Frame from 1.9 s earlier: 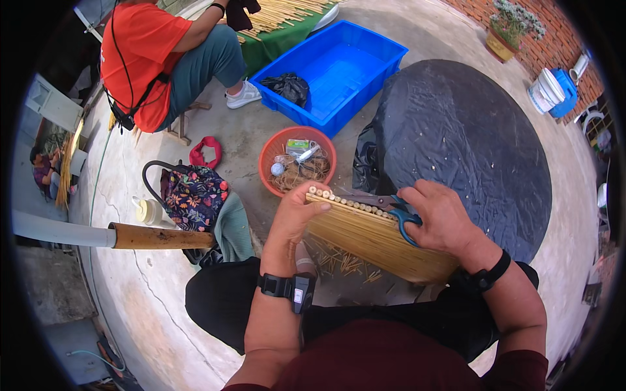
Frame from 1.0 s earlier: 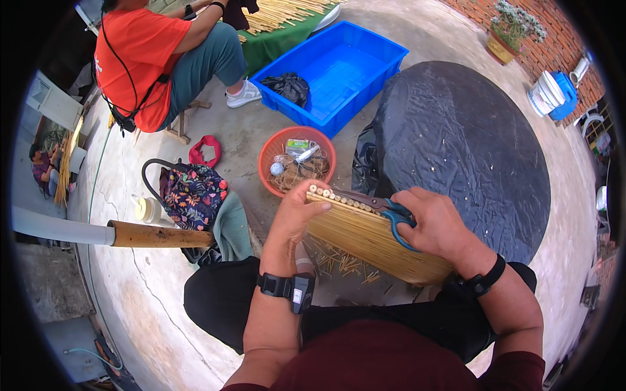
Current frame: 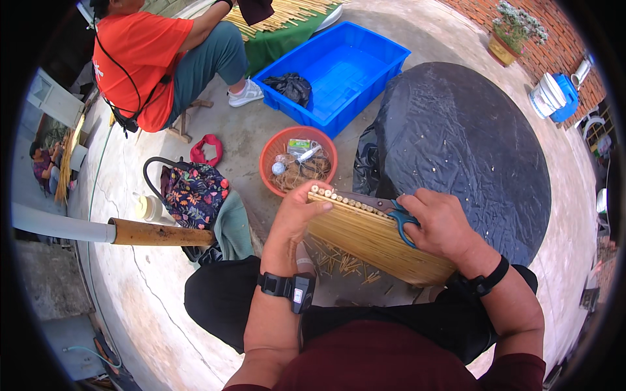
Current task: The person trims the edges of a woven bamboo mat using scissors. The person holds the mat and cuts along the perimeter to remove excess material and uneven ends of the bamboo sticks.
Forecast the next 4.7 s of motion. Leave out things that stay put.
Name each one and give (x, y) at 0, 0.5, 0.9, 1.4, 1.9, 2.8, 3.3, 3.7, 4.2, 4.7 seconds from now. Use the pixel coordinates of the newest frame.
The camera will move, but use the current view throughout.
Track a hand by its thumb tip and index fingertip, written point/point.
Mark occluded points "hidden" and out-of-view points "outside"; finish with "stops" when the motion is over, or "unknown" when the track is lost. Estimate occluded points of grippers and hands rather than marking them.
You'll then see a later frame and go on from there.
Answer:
blue-handled scissors: (391, 208) (383, 210) (382, 210) (380, 212) (383, 208) (379, 209) (385, 202) (383, 204) (377, 205) (388, 203)
right hand: (410, 226)/(406, 208) (405, 228)/(401, 208) (406, 229)/(402, 208) (403, 232)/(400, 213) (406, 225)/(404, 206) (402, 225)/(403, 211) (408, 217)/(404, 195) (404, 221)/(400, 199) (397, 219)/(393, 203) (408, 221)/(405, 205)

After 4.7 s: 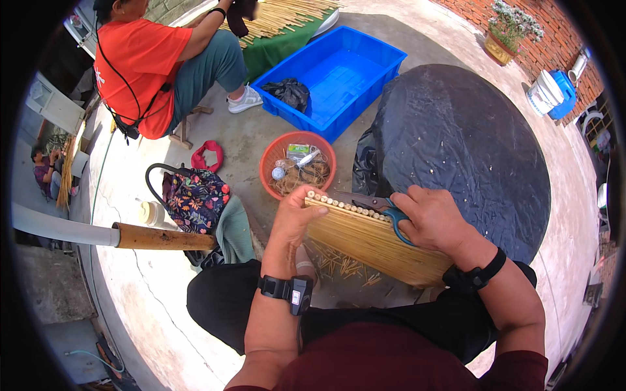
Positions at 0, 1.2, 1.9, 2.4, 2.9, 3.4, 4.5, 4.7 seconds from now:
blue-handled scissors: (385, 205) (377, 209) (373, 213) (377, 208) (370, 214) (383, 207) (375, 200) (406, 181)
right hand: (405, 222)/(402, 207) (401, 226)/(398, 211) (397, 229)/(392, 211) (401, 225)/(399, 208) (395, 233)/(393, 217) (405, 223)/(404, 205) (401, 215)/(397, 202) (421, 205)/(421, 185)

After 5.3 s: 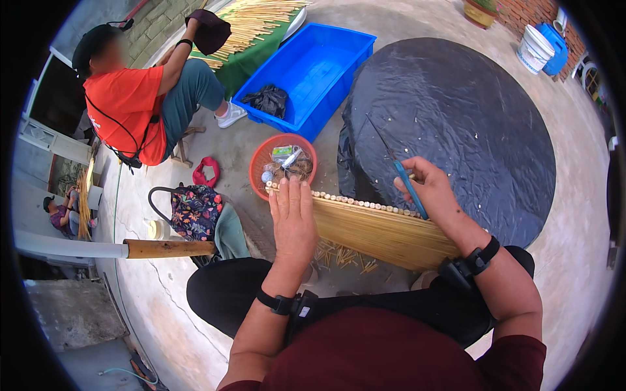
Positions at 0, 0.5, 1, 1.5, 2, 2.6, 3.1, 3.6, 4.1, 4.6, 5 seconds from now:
woven bamboo mat: (364, 231) (373, 228) (368, 227) (350, 253) (317, 253) (326, 256) (329, 256) (324, 261) (316, 267) (318, 278) (314, 277)
blue-handled scissors: (397, 164) (414, 156) (416, 174) (433, 259) (395, 245) (380, 249) (387, 252) (377, 265) (368, 273) (352, 265) (344, 265)
left hand: (304, 210)/(305, 184) (375, 245)/(401, 227) (288, 199)/(270, 171) (280, 227)/(275, 209) (267, 219)/(257, 199) (264, 232)/(252, 218) (252, 240)/(241, 227) (252, 248)/(241, 233) (273, 251)/(259, 234) (270, 254)/(267, 232) (266, 255)/(263, 231)
right hand: (395, 180)/(398, 171) (412, 175)/(413, 166) (422, 196)/(423, 178) (428, 276)/(438, 252) (404, 268)/(412, 239) (394, 271)/(395, 242) (399, 275)/(402, 247) (389, 285)/(393, 261) (378, 295)/(382, 262) (378, 286)/(371, 256) (369, 286)/(365, 257)

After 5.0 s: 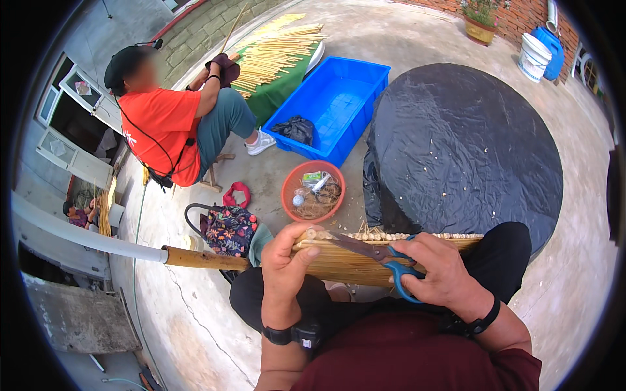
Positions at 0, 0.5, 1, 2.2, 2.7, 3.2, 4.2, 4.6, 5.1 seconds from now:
blue-handled scissors: (383, 256) (384, 257) (380, 264) (375, 266) (389, 262) (377, 262) (373, 256) (398, 265) (380, 259)
right hand: (404, 275)/(400, 246) (406, 275)/(401, 249) (400, 281)/(395, 256) (395, 287)/(390, 258) (409, 279)/(404, 256) (401, 277)/(393, 253) (397, 273)/(387, 249) (415, 284)/(416, 258) (403, 279)/(401, 249)

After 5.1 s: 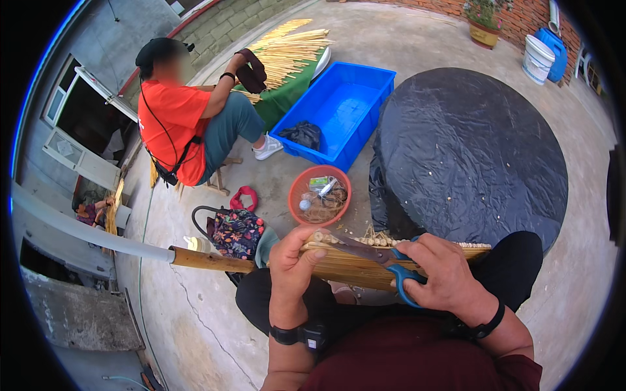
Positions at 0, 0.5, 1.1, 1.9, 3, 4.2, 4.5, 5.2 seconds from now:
woven bamboo mat: (364, 269) (366, 268) (375, 265) (373, 257) (391, 232) (404, 254) (409, 251) (403, 245)
blue-handled scissors: (385, 258) (387, 255) (411, 253) (414, 229) (477, 206) (437, 257) (442, 247) (436, 246)
left hand: (326, 249)/(323, 232) (327, 252)/(323, 233) (321, 249)/(324, 234) (347, 237)/(346, 211) (285, 220)/(280, 217) (392, 232)/(388, 205) (388, 230)/(404, 204) (384, 215)/(386, 195)
right hand: (408, 278)/(406, 248) (411, 270)/(405, 247) (429, 270)/(433, 242) (412, 259)/(419, 224) (459, 228)/(470, 202) (450, 278)/(453, 246) (453, 271)/(456, 238) (452, 268)/(452, 237)

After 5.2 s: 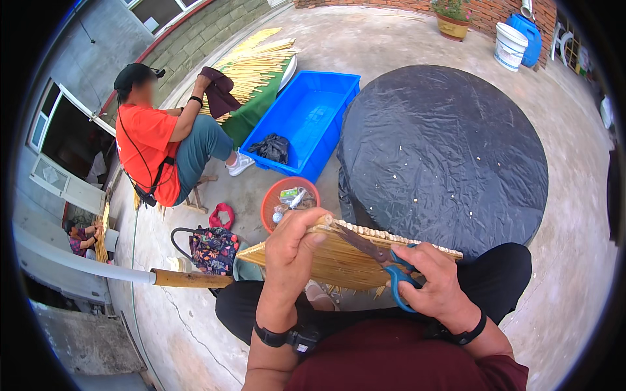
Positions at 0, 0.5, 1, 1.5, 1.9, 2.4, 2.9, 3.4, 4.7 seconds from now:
woven bamboo mat: (344, 262) (346, 265) (343, 269) (343, 271) (345, 270) (341, 271) (338, 276) (337, 278) (298, 256)
blue-handled scissors: (384, 259) (385, 261) (382, 266) (381, 269) (391, 263) (378, 269) (381, 272) (372, 267) (425, 269)
left hand: (323, 234)/(323, 216) (324, 240)/(324, 223) (321, 246)/(321, 229) (321, 253)/(323, 233) (321, 253)/(316, 236) (316, 258)/(313, 240) (308, 263)/(307, 246) (305, 272)/(306, 252) (188, 254)/(182, 236)
right hand: (405, 279)/(400, 250) (404, 282)/(400, 254) (406, 288)/(399, 258) (404, 288)/(397, 262) (411, 283)/(407, 253) (402, 286)/(393, 258) (405, 288)/(394, 264) (399, 279)/(385, 254) (406, 291)/(421, 246)

